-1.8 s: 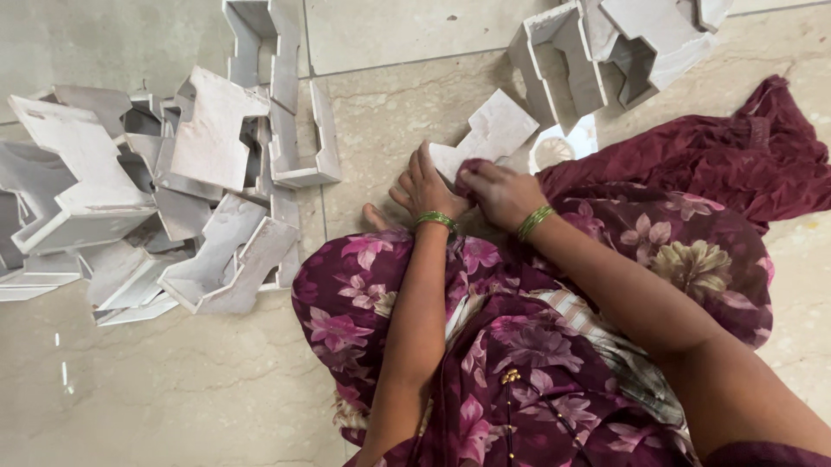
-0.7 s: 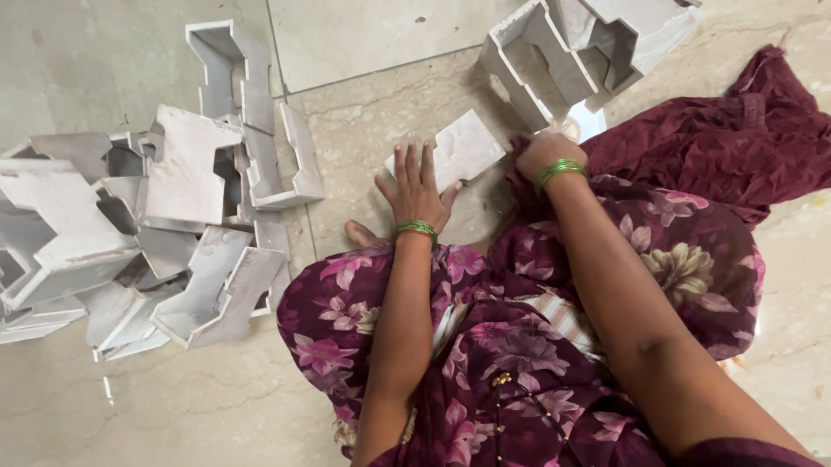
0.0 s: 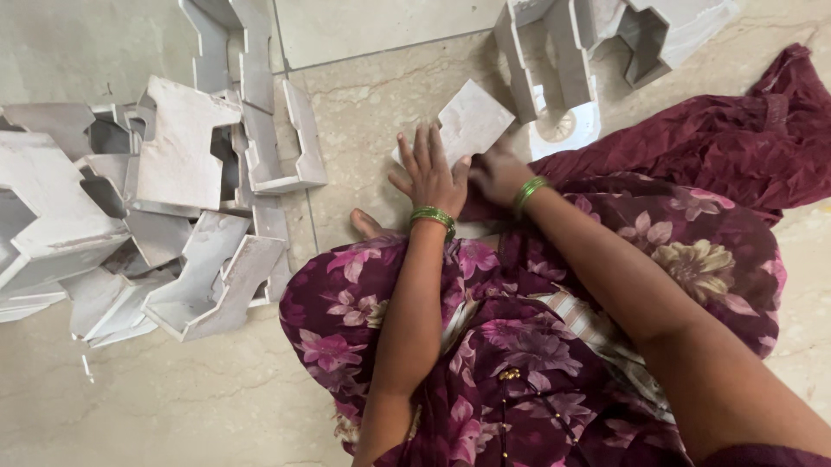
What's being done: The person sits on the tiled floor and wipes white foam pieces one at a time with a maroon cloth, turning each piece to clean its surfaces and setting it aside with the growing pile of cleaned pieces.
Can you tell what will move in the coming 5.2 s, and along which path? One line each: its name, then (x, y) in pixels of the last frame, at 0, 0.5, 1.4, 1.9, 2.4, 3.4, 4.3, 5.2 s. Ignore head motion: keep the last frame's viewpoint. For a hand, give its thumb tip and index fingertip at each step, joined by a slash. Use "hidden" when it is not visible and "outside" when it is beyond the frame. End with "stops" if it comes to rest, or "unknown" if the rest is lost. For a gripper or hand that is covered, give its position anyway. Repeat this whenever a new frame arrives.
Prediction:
white foam piece: (462, 130) (463, 127) (462, 127) (463, 126) (462, 125) (450, 114) (427, 150) (420, 139)
maroon cloth: (480, 192) (530, 173) (540, 166) (544, 165) (557, 162) (493, 159) (466, 131) (462, 145)
left hand: (471, 158)/(431, 121) (468, 168)/(434, 127) (467, 166)/(433, 126) (466, 166)/(433, 125) (466, 165)/(434, 124) (450, 164)/(400, 121) (405, 143)/(391, 106) (396, 141)/(377, 99)
right hand: (464, 169)/(464, 147) (457, 169)/(462, 158) (470, 156)/(473, 142) (473, 169)/(474, 156) (492, 161)/(485, 141) (505, 141)/(487, 102) (476, 146)/(466, 101) (467, 154)/(465, 125)

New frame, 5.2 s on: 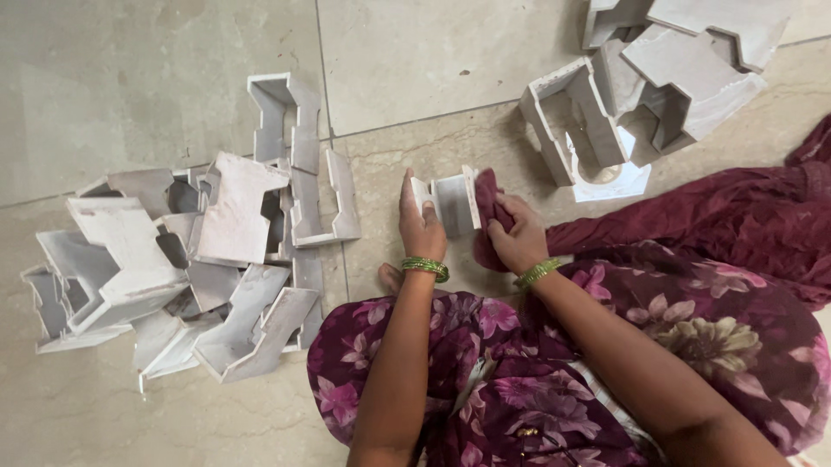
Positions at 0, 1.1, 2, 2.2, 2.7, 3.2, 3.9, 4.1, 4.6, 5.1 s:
white foam piece: (449, 204) (449, 199) (450, 199) (450, 201) (450, 202) (454, 208) (462, 225) (463, 223) (466, 222) (460, 218)
maroon cloth: (488, 210) (487, 203) (497, 229) (488, 205) (487, 204) (508, 230) (472, 257) (476, 240) (467, 244) (492, 246)
left hand: (427, 205)/(409, 168) (428, 200)/(408, 165) (428, 202)/(410, 165) (427, 203)/(410, 168) (425, 204)/(409, 167) (431, 201)/(412, 161) (464, 260)/(451, 229) (462, 252)/(452, 230) (446, 261)/(453, 241) (462, 246)/(455, 223)
right hand: (493, 219)/(492, 193) (497, 216)/(491, 190) (500, 222)/(489, 207) (493, 208)/(484, 177) (489, 200)/(478, 164) (516, 221)/(502, 191) (484, 259)/(466, 229) (484, 252)/(478, 218) (479, 256)/(461, 231) (497, 227)/(481, 208)

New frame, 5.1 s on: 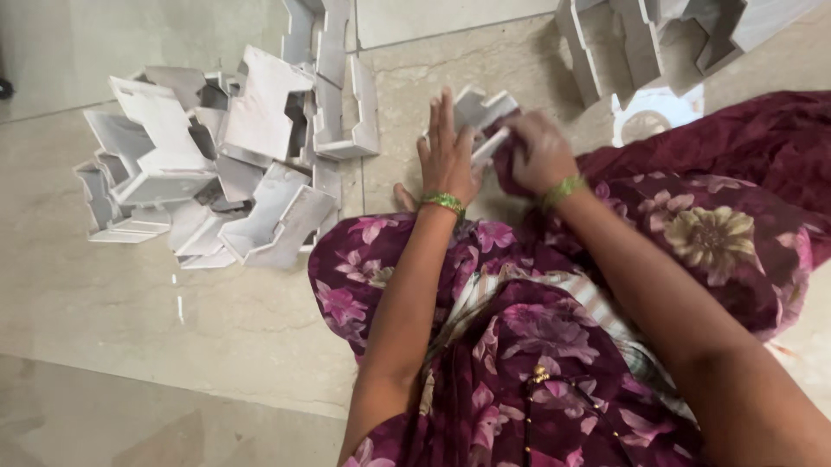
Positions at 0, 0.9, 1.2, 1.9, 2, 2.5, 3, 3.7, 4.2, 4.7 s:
white foam piece: (478, 127) (491, 111) stops
maroon cloth: (508, 158) (566, 136) (566, 136) (563, 122) (574, 107) (568, 102) (572, 114) (556, 91) (549, 78) (553, 97)
checked towel: (552, 284) (580, 300) (485, 294) (449, 274) (446, 275) (558, 298) (532, 309) (522, 278) (525, 283) (506, 291)
left hand: (478, 161)/(473, 136) (479, 323)/(468, 326) (324, 287)/(334, 290) (540, 277)/(544, 274) (572, 273)/(575, 265) (811, 465)/outside (410, 242)/(414, 235) (799, 410)/(801, 352) (516, 295)/(504, 297) (499, 185)/(490, 142)
right hand: (515, 139)/(501, 117) (573, 122)/(559, 90) (574, 117)/(558, 85) (575, 102)/(554, 68) (587, 91)/(562, 54) (581, 87)/(544, 56) (590, 109)/(556, 77) (569, 79)/(540, 53) (570, 62)/(545, 30) (576, 80)/(555, 45)

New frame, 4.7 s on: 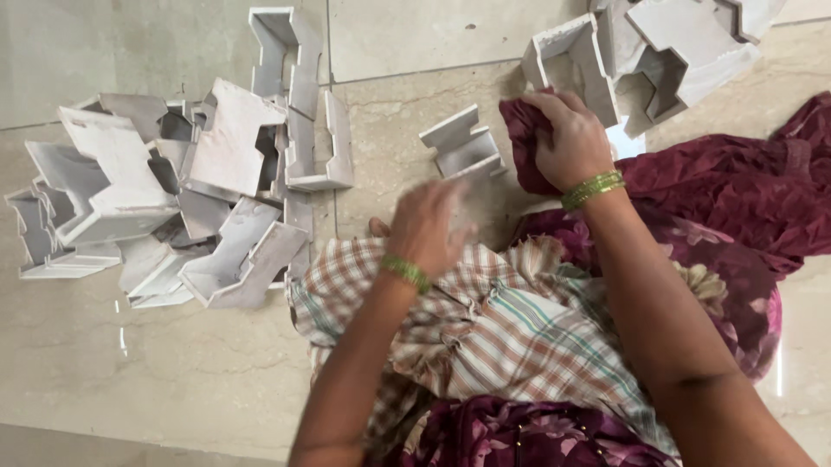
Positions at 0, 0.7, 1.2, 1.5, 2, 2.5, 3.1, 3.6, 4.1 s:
maroon cloth: (525, 143) (506, 194) (500, 193) (506, 189) (521, 181) (511, 181) (495, 165) (502, 168) (513, 165)
left hand: (475, 226)/(466, 183) (476, 177)/(477, 167) (478, 181)/(476, 173) (481, 178)/(477, 168) (483, 177)/(476, 169) (486, 176)/(479, 167) (480, 202)/(476, 191) (481, 198)/(475, 193) (478, 193)/(482, 184)
right hand: (545, 128)/(526, 96) (521, 168)/(508, 156) (515, 171)/(507, 162) (517, 168)/(508, 159) (531, 158)/(527, 154) (518, 161)/(511, 151) (505, 161)/(496, 141) (510, 161)/(501, 145) (520, 181)/(511, 165)

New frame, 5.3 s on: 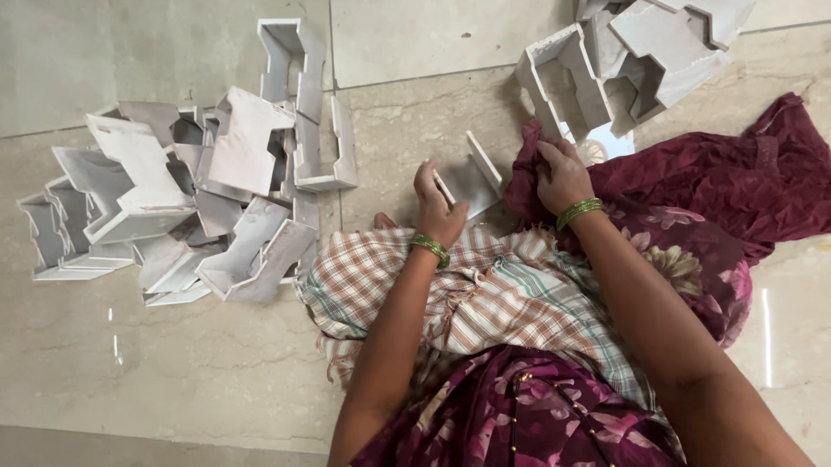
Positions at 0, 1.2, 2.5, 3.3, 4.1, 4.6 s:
white foam piece: (467, 182) (460, 172) (452, 167) (456, 163) (431, 169) (433, 172)
maroon cloth: (525, 175) (500, 145) (477, 146) (511, 168) (494, 174) (493, 179)
left hand: (465, 197)/(431, 154) (434, 171)/(425, 150) (433, 167)/(423, 147) (407, 138)/(393, 138) (493, 199)/(459, 133) (472, 208)/(460, 139)
right hand: (540, 161)/(535, 139) (499, 136)/(500, 131) (474, 157)/(476, 155) (515, 131)/(515, 127) (485, 155)/(483, 144) (484, 160)/(488, 153)

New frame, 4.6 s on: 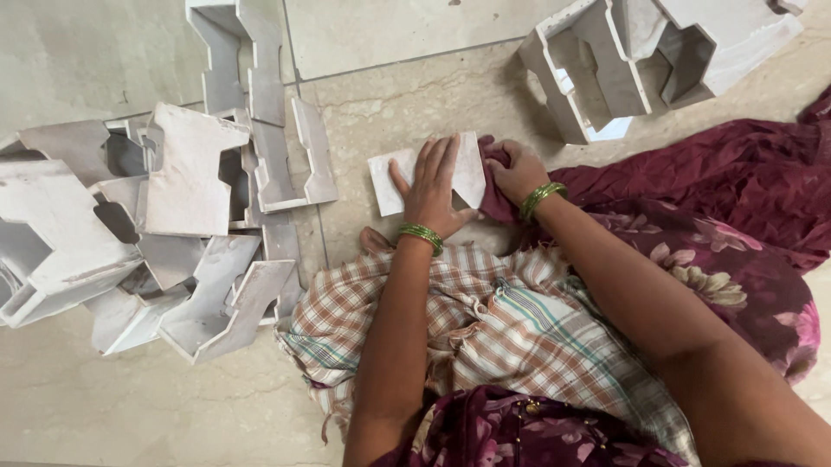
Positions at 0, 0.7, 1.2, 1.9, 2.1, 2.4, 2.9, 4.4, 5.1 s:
white foam piece: (423, 175) (425, 175) (429, 176) (430, 178) (430, 176) (431, 177) (420, 180) (424, 149) (424, 149)
maroon cloth: (495, 179) (505, 206) (506, 203) (509, 208) (502, 189) (516, 207) (491, 149) (499, 162) (502, 166)
left hand: (471, 213)/(453, 135) (475, 216)/(457, 136) (479, 222)/(461, 140) (478, 219)/(461, 139) (481, 220)/(461, 139) (482, 218)/(462, 137) (480, 169)/(454, 133) (474, 195)/(467, 155) (474, 193)/(468, 156)
right hand: (483, 157)/(486, 147) (493, 179)/(496, 175) (492, 171)/(495, 165) (497, 172)/(499, 168) (496, 155)/(493, 145) (495, 178)/(495, 175) (490, 156)/(498, 131) (484, 158)/(496, 145) (492, 162)/(504, 151)

